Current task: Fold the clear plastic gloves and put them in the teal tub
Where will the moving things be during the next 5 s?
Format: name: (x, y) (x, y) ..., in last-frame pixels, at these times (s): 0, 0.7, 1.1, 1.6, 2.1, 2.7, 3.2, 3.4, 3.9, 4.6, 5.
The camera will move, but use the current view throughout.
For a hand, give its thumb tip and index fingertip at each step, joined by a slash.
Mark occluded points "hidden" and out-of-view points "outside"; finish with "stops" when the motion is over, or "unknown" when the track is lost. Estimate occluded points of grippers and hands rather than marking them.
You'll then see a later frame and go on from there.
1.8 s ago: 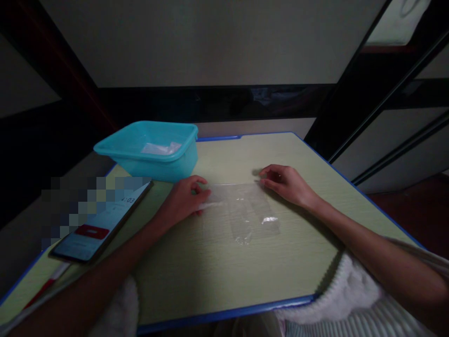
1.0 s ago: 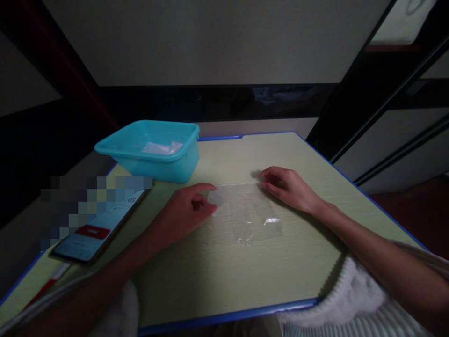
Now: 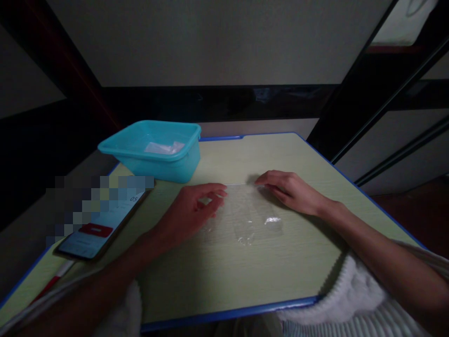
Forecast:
clear plastic glove: (241, 213) (242, 213) (241, 212) (234, 214) (224, 218) (227, 217) (230, 209) (234, 203) (238, 202) stops
left hand: (223, 203)/(230, 196) (220, 204)/(224, 190) (220, 202)/(222, 189) (217, 197)/(220, 186) (217, 193)/(220, 183) (218, 189)/(219, 173) (215, 189)/(217, 175) (215, 190)/(217, 176) (215, 193)/(218, 180) (245, 239)/(249, 206) (230, 241)/(240, 209)
right hand: (267, 187)/(253, 189) (273, 191)/(252, 188) (276, 190)/(254, 189) (278, 198)/(257, 200) (279, 222)/(257, 226) (247, 212)/(230, 185) (249, 216)/(234, 179) (257, 217)/(245, 178) (262, 219)/(248, 178) (263, 226)/(250, 178) unknown

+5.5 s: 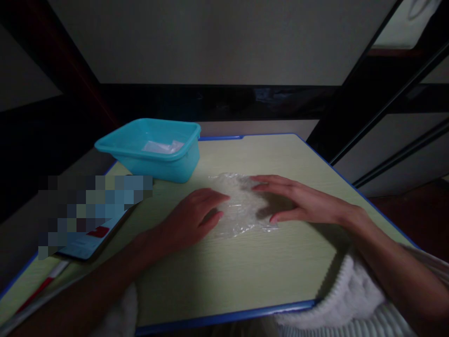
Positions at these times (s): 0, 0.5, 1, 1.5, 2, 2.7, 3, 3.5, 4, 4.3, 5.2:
left hand: (222, 211)/(231, 201) (222, 212)/(231, 207) (232, 228)/(245, 226) (233, 229)/(243, 228) (233, 228)/(244, 229) (238, 232)/(242, 229) (235, 221)/(238, 231) (235, 218)/(237, 227) (237, 225)/(240, 228) (218, 204)/(225, 201) (233, 213)/(242, 193)
right hand: (268, 224)/(252, 195) (279, 227)/(283, 236) (280, 227)/(285, 239) (281, 228)/(280, 235) (280, 224)/(285, 236) (288, 218)/(282, 223) (281, 224)/(269, 217) (273, 224)/(251, 206) (272, 215)/(254, 212) (275, 216)/(259, 215) (276, 222)/(257, 222)

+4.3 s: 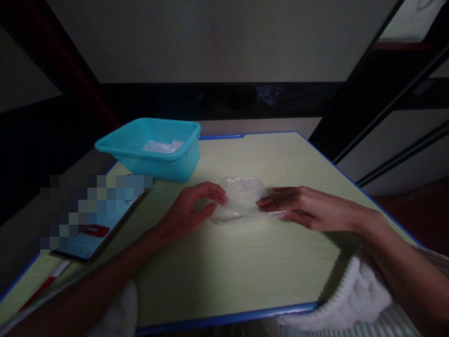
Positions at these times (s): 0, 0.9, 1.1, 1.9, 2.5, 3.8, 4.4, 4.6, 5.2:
left hand: (218, 204)/(226, 200) (233, 213)/(243, 193) (232, 214)/(242, 192) (235, 233)/(232, 246) (235, 237)/(234, 248) (222, 198)/(217, 186) (222, 200)/(216, 187) stops
right hand: (276, 216)/(260, 215) (277, 222)/(258, 222) (278, 224)/(250, 220) (278, 219)/(259, 217) (278, 214)/(264, 218) (263, 187)/(269, 178) (268, 191)/(267, 174) (269, 189)/(268, 173) (267, 195)/(269, 175)

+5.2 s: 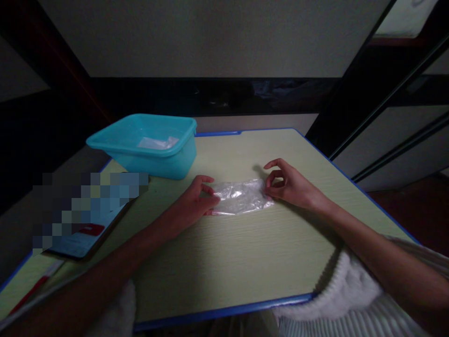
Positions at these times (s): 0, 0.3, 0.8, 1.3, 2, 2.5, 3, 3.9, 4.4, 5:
left hand: (220, 198)/(214, 184) (219, 210)/(214, 186) (217, 213)/(216, 181) (218, 210)/(213, 178) (217, 214)/(213, 179) (215, 201)/(211, 177) (236, 208)/(237, 186) (269, 224)/(242, 188) (249, 217)/(229, 186) (239, 216)/(225, 186)
right hand: (263, 191)/(265, 171) (264, 194)/(266, 172) (266, 198)/(263, 173) (267, 198)/(264, 174) (265, 199)/(258, 180) (260, 218)/(245, 184) (257, 232)/(244, 189) (257, 230)/(243, 187) (254, 230)/(245, 187) (259, 217)/(246, 181)

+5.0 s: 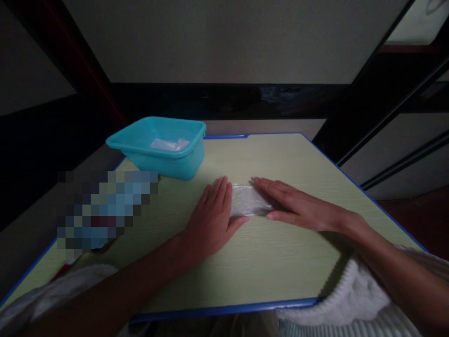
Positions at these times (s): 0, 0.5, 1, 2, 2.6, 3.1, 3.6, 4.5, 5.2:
clear plastic glove: (247, 200) (249, 200) (245, 198) (241, 194) stops
left hand: (244, 217)/(231, 187) (242, 222)/(252, 195) (236, 207)/(240, 184) (227, 193)/(234, 176) (236, 214)/(236, 219) (236, 215)/(236, 218) unknown
right hand: (264, 219)/(252, 184) (278, 190)/(263, 185) (275, 192)/(262, 190) (272, 227)/(254, 222) (259, 216)/(264, 220) (257, 213)/(264, 218) (261, 210)/(265, 217) (250, 220)/(253, 212) (253, 211)/(252, 209)

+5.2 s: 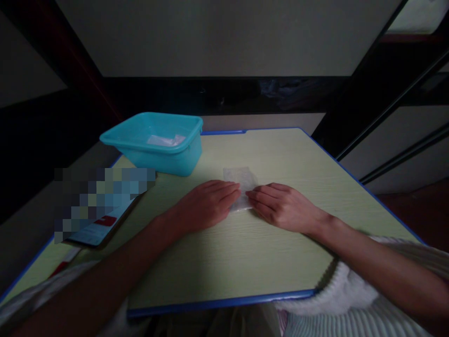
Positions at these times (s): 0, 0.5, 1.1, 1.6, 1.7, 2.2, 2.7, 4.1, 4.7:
left hand: (229, 205)/(241, 196) (230, 201)/(236, 198) (230, 196)/(231, 206) (228, 193)/(224, 173) (227, 192)/(223, 171) (227, 190)/(223, 169) (227, 189)/(224, 168) (239, 212)/(234, 186) (239, 213)/(234, 186)
right hand: (252, 206)/(250, 204) (255, 203)/(248, 200) (257, 192)/(261, 199) (249, 185)/(257, 188) (250, 185)/(255, 185) (254, 180)/(252, 175) (233, 221)/(233, 183) (238, 223)/(235, 183) (254, 207)/(249, 191)

